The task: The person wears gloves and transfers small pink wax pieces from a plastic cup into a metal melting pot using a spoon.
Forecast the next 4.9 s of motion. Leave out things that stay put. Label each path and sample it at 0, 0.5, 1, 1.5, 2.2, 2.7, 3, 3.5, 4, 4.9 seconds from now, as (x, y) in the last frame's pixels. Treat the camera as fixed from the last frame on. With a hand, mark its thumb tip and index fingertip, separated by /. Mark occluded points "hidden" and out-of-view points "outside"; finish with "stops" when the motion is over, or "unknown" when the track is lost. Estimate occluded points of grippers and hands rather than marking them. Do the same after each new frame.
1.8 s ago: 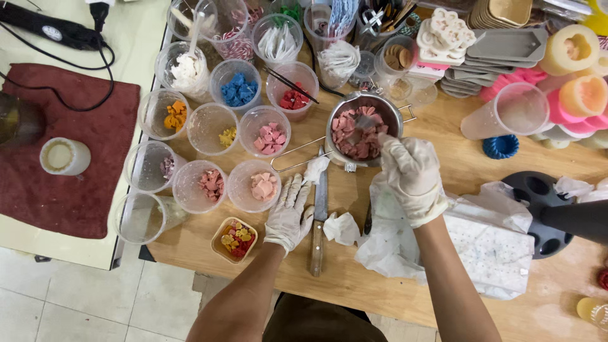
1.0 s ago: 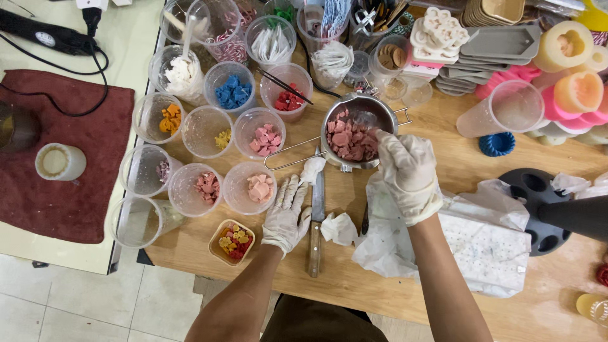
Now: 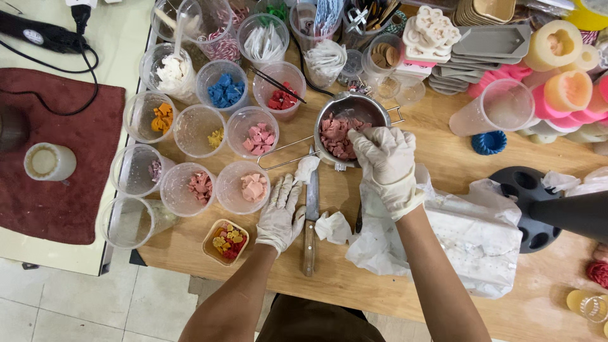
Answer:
metal spoon: (350, 131) (352, 122) (357, 118) (352, 122) (351, 124) (353, 137) (367, 119) (352, 129) (348, 121) (350, 139)
right hand: (358, 150)/(350, 133) (360, 145)/(353, 131) (369, 139)/(368, 127) (363, 143)/(361, 135) (365, 146)/(361, 135) (368, 149)/(364, 143) (378, 138)/(377, 133) (360, 145)/(356, 134) (363, 148)/(358, 138) (364, 149)/(360, 144)

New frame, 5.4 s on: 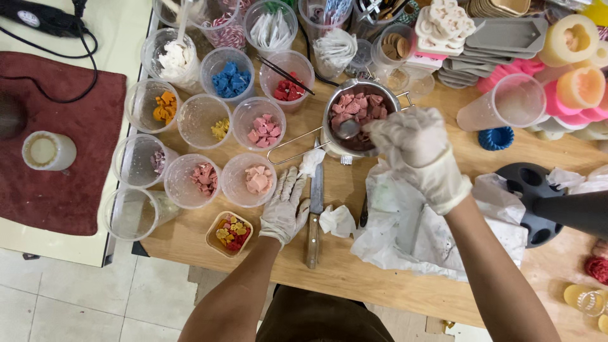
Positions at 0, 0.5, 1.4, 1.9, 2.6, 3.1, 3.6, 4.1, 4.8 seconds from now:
metal spoon: (356, 128) (356, 136) (380, 99) (363, 123) (364, 117) (362, 118) (371, 116) (365, 114) (364, 114)
right hand: (375, 135)/(372, 129) (375, 152)/(370, 131) (401, 120)/(405, 113) (378, 140)/(370, 133) (380, 138)/(373, 125) (379, 141)/(371, 127) (386, 138)/(381, 126) (382, 144)/(372, 125) (379, 142)/(369, 125)

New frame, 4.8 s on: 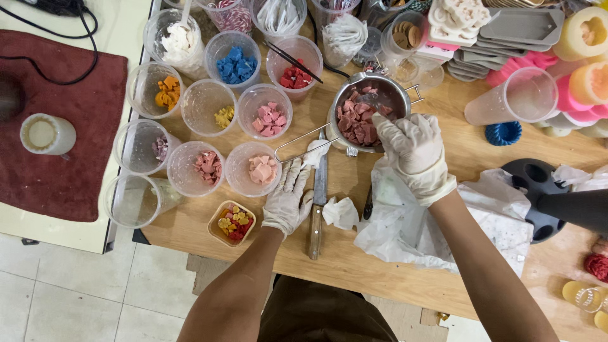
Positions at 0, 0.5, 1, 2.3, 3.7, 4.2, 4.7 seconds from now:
right hand: (385, 135)/(376, 117) (389, 120)/(387, 112) (398, 112)/(389, 115) (389, 141)/(386, 119) (421, 174)/(435, 159) (416, 168)/(434, 152) (413, 182)/(444, 147)

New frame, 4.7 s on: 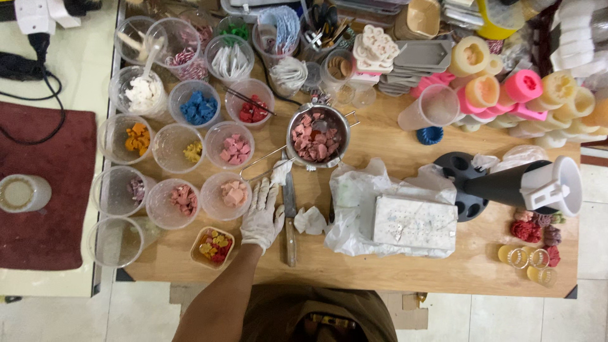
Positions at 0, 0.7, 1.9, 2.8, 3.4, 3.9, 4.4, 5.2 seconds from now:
metal spoon: (323, 126) (337, 137) (332, 137) (332, 147) (337, 134) (329, 144) (325, 142) (318, 137)
right hand: (360, 172)/(375, 146) (355, 145)/(354, 140) (347, 164)/(340, 143) (347, 156)/(340, 147) (358, 159)/(356, 157) (344, 161)/(343, 159) (348, 157)/(343, 151) (326, 133)/(332, 140)

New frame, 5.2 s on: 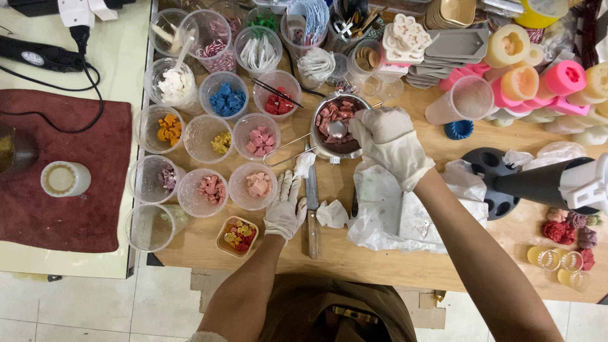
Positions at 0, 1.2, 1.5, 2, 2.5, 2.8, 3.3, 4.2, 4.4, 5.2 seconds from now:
metal spoon: (343, 129) (358, 139) (352, 141) (347, 144) (351, 139) (337, 134) (335, 131) (354, 138) (349, 139) (357, 133)
right hand: (352, 125)/(358, 133) (364, 163)/(367, 159) (365, 150)/(367, 148) (354, 148)/(361, 149) (354, 138)/(361, 146) (340, 131)/(346, 137) (337, 131)/(343, 139) (358, 144)/(365, 150) (355, 148)/(360, 149) (364, 135)/(371, 143)

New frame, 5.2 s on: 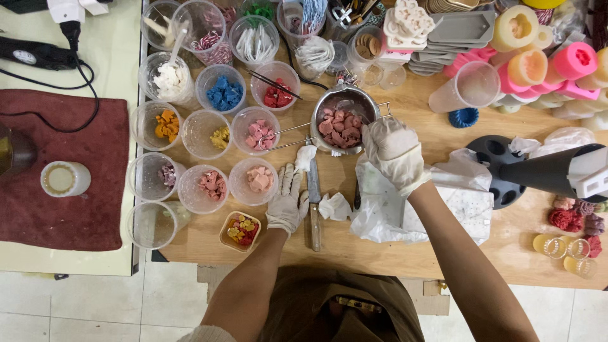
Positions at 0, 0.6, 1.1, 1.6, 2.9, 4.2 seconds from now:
right hand: (367, 129)/(374, 137) (363, 130)/(370, 136) (358, 126)/(365, 131) (363, 123)/(373, 135) (355, 130)/(361, 138) (364, 131)/(371, 133)

